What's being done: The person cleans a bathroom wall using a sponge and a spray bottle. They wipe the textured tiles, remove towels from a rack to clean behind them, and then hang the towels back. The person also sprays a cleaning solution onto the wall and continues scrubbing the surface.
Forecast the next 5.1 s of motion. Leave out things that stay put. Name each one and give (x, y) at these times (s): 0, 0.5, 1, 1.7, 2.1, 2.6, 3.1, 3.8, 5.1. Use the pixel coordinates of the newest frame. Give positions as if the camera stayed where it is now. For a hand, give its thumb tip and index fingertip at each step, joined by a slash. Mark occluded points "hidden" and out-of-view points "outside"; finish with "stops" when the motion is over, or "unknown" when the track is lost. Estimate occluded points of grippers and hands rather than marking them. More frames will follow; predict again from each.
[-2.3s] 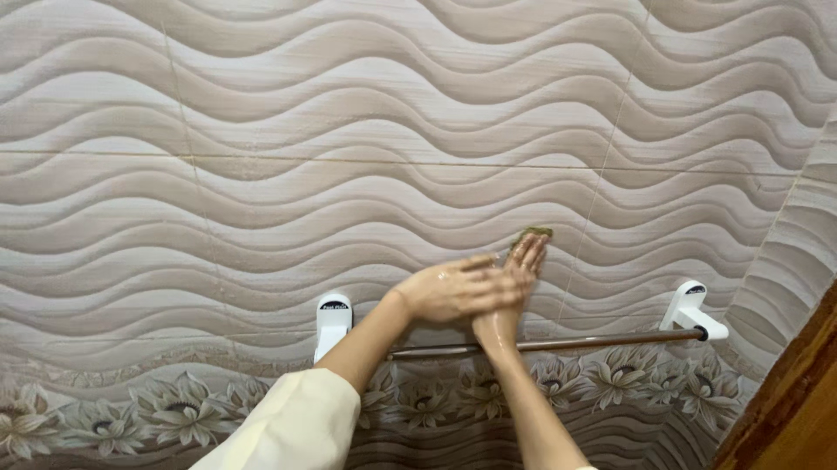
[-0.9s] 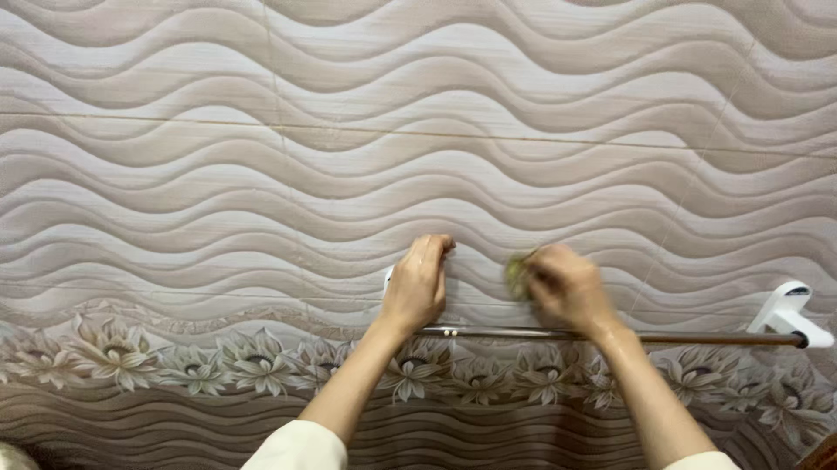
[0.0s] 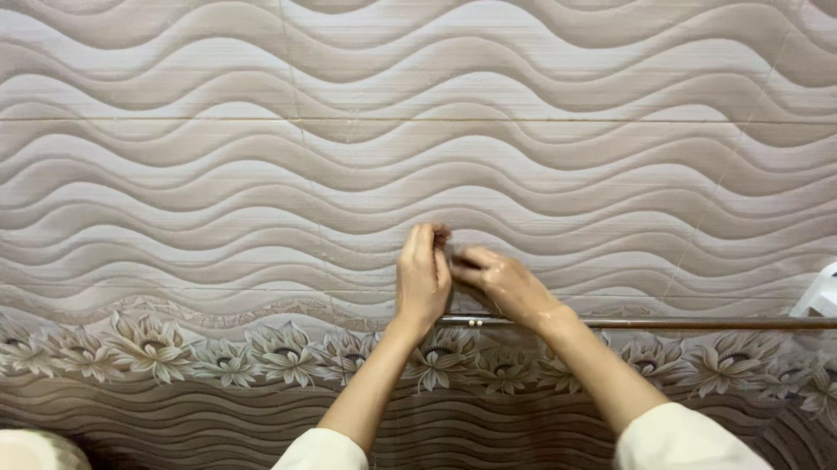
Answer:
green scrubbing sponge: (456, 261) (580, 246) (628, 284) (561, 274) (626, 282) (625, 281) (677, 251) (510, 202) (728, 76)
left hand: (435, 250)/(443, 233) (505, 289)/(510, 219) (512, 296)/(531, 223) (531, 307)/(568, 228) (548, 315)/(577, 217) (566, 314)/(589, 211) (566, 309)/(574, 206) (529, 266)/(486, 182) (596, 221)/(553, 95)
right hand: (466, 284)/(451, 269) (573, 259)/(571, 250) (631, 283)/(632, 273) (577, 290)/(566, 272) (628, 281)/(626, 276) (618, 284)/(631, 273) (661, 259)/(676, 245) (516, 232)/(506, 215) (632, 127)/(725, 60)

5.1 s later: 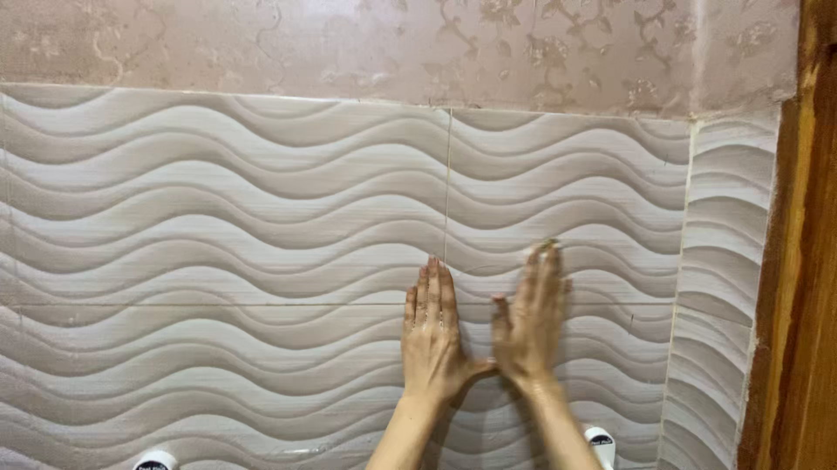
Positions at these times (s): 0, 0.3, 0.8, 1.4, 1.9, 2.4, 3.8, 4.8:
green scrubbing sponge: (544, 252) (536, 237) (589, 193) (529, 187) (504, 146) (521, 175) (617, 170) (618, 147)
left hand: (498, 368)/(438, 269) (487, 353)/(430, 254) (507, 351)/(434, 243) (524, 308)/(555, 268) (543, 294)/(488, 191) (554, 303)/(498, 195) (549, 304)/(571, 232) (563, 243)/(508, 148)
right hand: (496, 289)/(539, 242) (499, 291)/(525, 239) (508, 246)/(528, 194) (496, 227)/(517, 185) (498, 188)/(491, 143) (510, 221)/(507, 173) (625, 221)/(613, 161) (611, 153)/(623, 124)

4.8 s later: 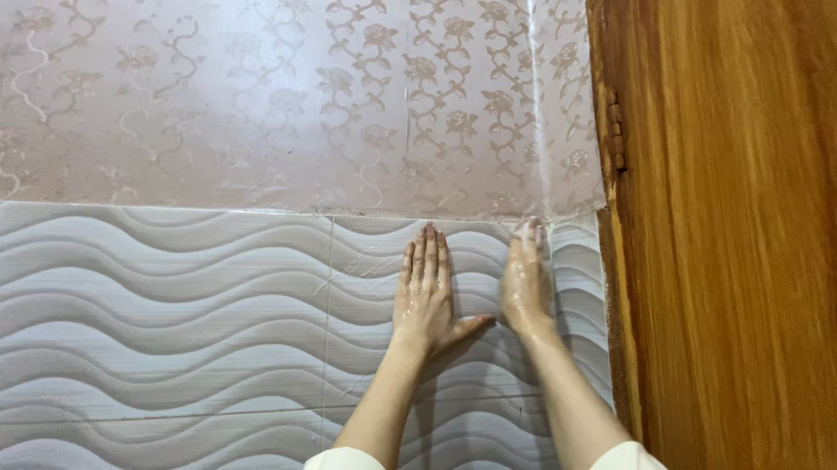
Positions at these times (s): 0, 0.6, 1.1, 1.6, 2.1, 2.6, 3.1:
green scrubbing sponge: (530, 231) (510, 239) (508, 333) (494, 369) (480, 404) (466, 439) (449, 433)
left hand: (495, 318)/(437, 234) (493, 324)/(436, 238) (463, 347)/(465, 296) (436, 396)/(445, 364) (410, 436)/(410, 407) outside/(403, 429) outside/(404, 444)
right hand: (524, 236)/(531, 213) (525, 276)/(505, 266) (494, 363)/(497, 324) (426, 443)/(436, 403) outside (444, 455)/(457, 425) outside/(449, 421)

